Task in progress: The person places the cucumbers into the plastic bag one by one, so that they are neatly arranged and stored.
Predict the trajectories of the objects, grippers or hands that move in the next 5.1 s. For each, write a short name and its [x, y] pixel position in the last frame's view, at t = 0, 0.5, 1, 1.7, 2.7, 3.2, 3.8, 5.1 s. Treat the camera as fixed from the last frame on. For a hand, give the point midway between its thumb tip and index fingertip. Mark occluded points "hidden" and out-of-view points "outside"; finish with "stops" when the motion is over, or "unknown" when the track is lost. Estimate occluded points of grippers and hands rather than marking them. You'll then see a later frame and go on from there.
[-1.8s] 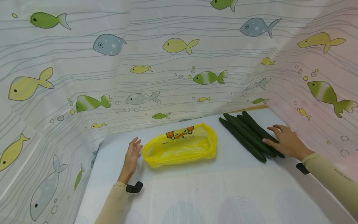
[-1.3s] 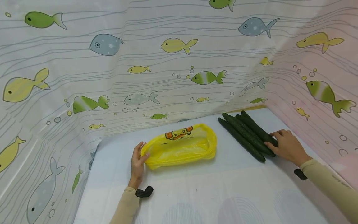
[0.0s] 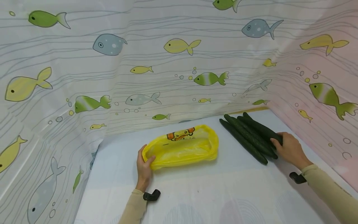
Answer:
dark green cucumber: [262, 129] [264, 125] [264, 119] [246, 116] [212, 129] [202, 135] [191, 138] [180, 140]
right hand: [273, 137] [276, 133] [277, 127] [261, 124] [230, 132] [217, 135] [204, 138] [192, 139]

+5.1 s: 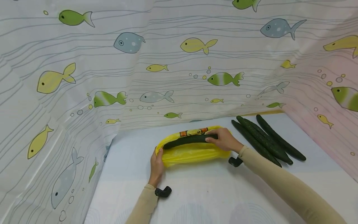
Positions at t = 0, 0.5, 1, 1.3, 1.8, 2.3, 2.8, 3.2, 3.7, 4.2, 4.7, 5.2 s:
right hand: [204, 138] [205, 140] [205, 141] [206, 142] [205, 143] [205, 147] [205, 151] [204, 150] [205, 146] [226, 135] [250, 135] [267, 143]

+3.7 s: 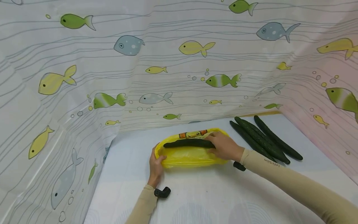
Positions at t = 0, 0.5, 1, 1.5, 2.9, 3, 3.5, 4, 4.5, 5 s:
right hand: [204, 146] [224, 135] [248, 135] [265, 143] [275, 151] [275, 150] [275, 144] [273, 143] [273, 144] [270, 142]

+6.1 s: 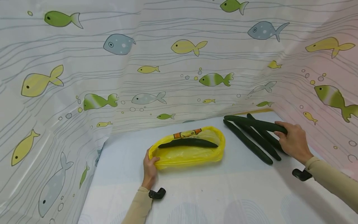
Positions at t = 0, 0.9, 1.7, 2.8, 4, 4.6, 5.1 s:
dark green cucumber: [256, 123] [241, 123] [220, 131] [192, 143] [184, 147] stops
right hand: [274, 128] [260, 127] [240, 133] [207, 141] [198, 144] [199, 149] [200, 151]

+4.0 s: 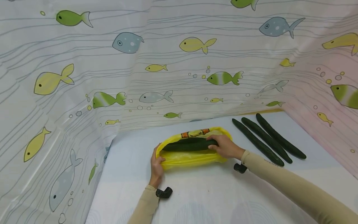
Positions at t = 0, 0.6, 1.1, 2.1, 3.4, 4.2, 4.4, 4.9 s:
right hand: [205, 144] [207, 149] [208, 151] [209, 154] [216, 142] [260, 144] [265, 149] [268, 154]

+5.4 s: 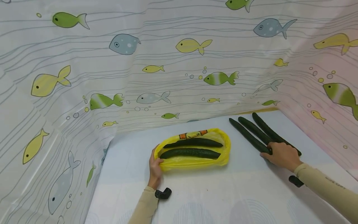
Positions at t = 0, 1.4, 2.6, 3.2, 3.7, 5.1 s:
dark green cucumber: [255, 141] [256, 134] [245, 127] [235, 125] [225, 131] [198, 142]
right hand: [264, 154] [268, 143] [264, 132] [254, 129] [245, 133] [217, 141]

